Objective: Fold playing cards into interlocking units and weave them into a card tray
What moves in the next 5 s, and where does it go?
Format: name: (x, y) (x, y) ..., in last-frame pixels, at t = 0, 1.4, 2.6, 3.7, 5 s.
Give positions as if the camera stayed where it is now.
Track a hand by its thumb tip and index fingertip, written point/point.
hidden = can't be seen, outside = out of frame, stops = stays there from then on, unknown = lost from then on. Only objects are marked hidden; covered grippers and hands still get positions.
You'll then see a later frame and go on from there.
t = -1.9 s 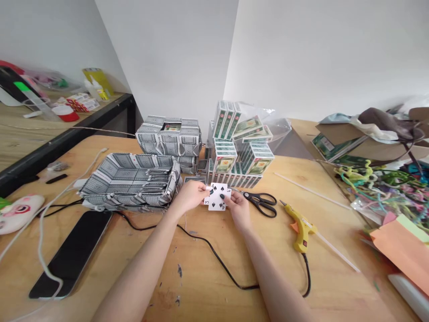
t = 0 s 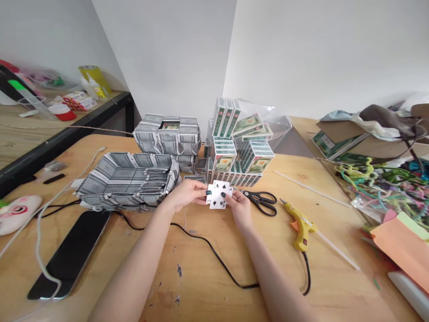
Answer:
left hand: (213, 194)/(214, 191) (220, 194)/(215, 193) (215, 192)/(214, 191) (216, 186)/(212, 193) (220, 188)/(218, 198)

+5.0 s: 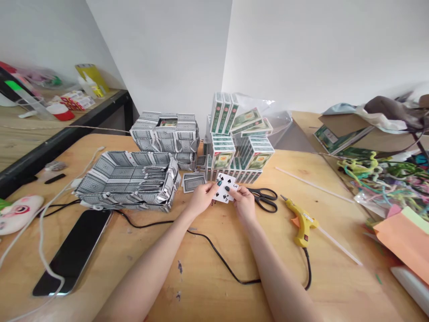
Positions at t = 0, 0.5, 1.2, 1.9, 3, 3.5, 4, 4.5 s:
left hand: (219, 185)/(217, 196) (221, 189)/(218, 199) (224, 193)/(223, 200) (222, 193)/(218, 204) (216, 190)/(214, 193) (216, 190)/(211, 194) (214, 188)/(211, 193) (219, 194)/(217, 200)
right hand: (229, 189)/(233, 191) (229, 189)/(234, 191) (230, 189)/(232, 190) (229, 188)/(231, 190) (224, 191)/(228, 191) (225, 190)/(227, 191) (227, 190)/(224, 185) (229, 193)/(229, 190)

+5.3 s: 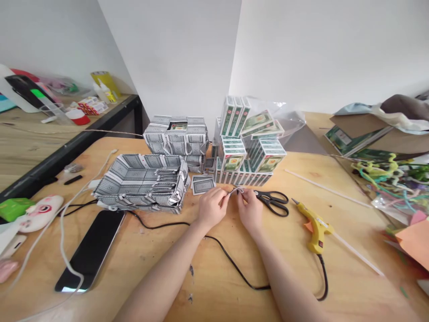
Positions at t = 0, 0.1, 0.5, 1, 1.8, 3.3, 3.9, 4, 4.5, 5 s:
left hand: (227, 196)/(226, 202) (228, 196)/(226, 202) (228, 197)/(227, 204) (226, 197)/(227, 203) (231, 199)/(231, 204) (236, 202)/(234, 207) (232, 196)/(230, 202) (230, 192)/(226, 198) (226, 190)/(221, 195) (224, 190)/(219, 197)
right hand: (240, 195)/(238, 193) (239, 195)/(238, 193) (240, 194)/(240, 194) (242, 194)/(240, 196) (241, 194)/(237, 196) (242, 194)/(239, 190) (241, 193)/(238, 192) (244, 192)/(240, 192) (239, 193)/(234, 193) (234, 195)/(228, 193)

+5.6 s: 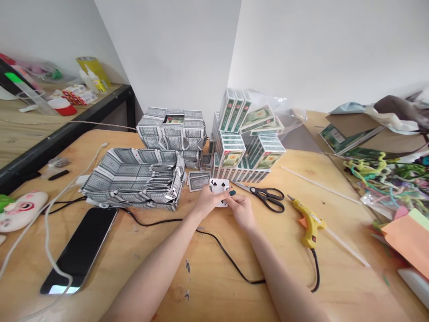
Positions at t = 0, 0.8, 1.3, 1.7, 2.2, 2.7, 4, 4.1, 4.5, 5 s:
pair of crossed playing cards: (220, 191) (219, 191) (227, 193) stops
left hand: (232, 193)/(229, 190) (231, 188)/(230, 187) (227, 189)/(227, 189) (226, 191)/(229, 187) stops
right hand: (225, 196)/(226, 207) (224, 195)/(223, 205) (235, 190)/(230, 190) (234, 193)/(232, 188) (237, 193)/(232, 188) (238, 192)/(232, 189) (237, 192)/(232, 189) (237, 191)/(232, 189) (236, 193)/(231, 187) (235, 194)/(231, 187)

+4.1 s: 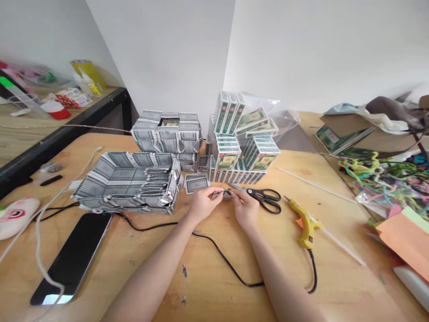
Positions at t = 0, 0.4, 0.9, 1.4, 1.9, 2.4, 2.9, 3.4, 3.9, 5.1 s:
pair of crossed playing cards: (227, 194) (225, 194) (225, 195) (221, 202) (225, 197) (214, 206) (216, 208) (217, 208) stops
left hand: (221, 195)/(223, 191) (218, 195)/(222, 188) (220, 194)/(222, 190) (216, 201)/(222, 196) (217, 200)/(219, 197) (207, 201)/(210, 195) (211, 203)/(216, 198) (211, 205)/(215, 200) (212, 203)/(214, 203) (212, 204)/(216, 200)
right hand: (234, 193)/(229, 192) (232, 195)/(227, 189) (232, 196)/(228, 190) (230, 196)/(225, 197) (235, 192)/(231, 192) (222, 207)/(220, 200) (225, 207)/(224, 199) stops

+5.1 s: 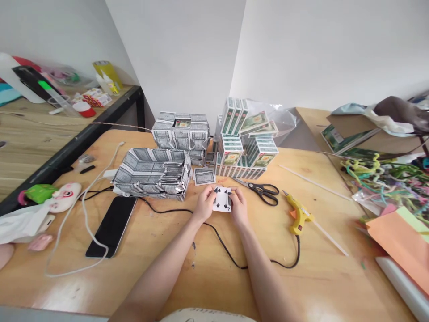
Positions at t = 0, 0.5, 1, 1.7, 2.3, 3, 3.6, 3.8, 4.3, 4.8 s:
left hand: (217, 193)/(220, 191) (216, 194)/(220, 193) (217, 198)/(221, 200) (222, 193)/(224, 192) (218, 189)/(217, 192) (217, 190)/(219, 192) (219, 192)/(219, 195) (218, 191)/(218, 194) stops
right hand: (230, 195)/(229, 192) (228, 195)/(227, 193) (227, 193)/(224, 196) (228, 191)/(228, 194) (222, 194)/(220, 197) (220, 194)/(218, 199) (221, 194)/(216, 197) (222, 197)/(216, 196) (220, 195)/(215, 194) (219, 197)/(215, 198)

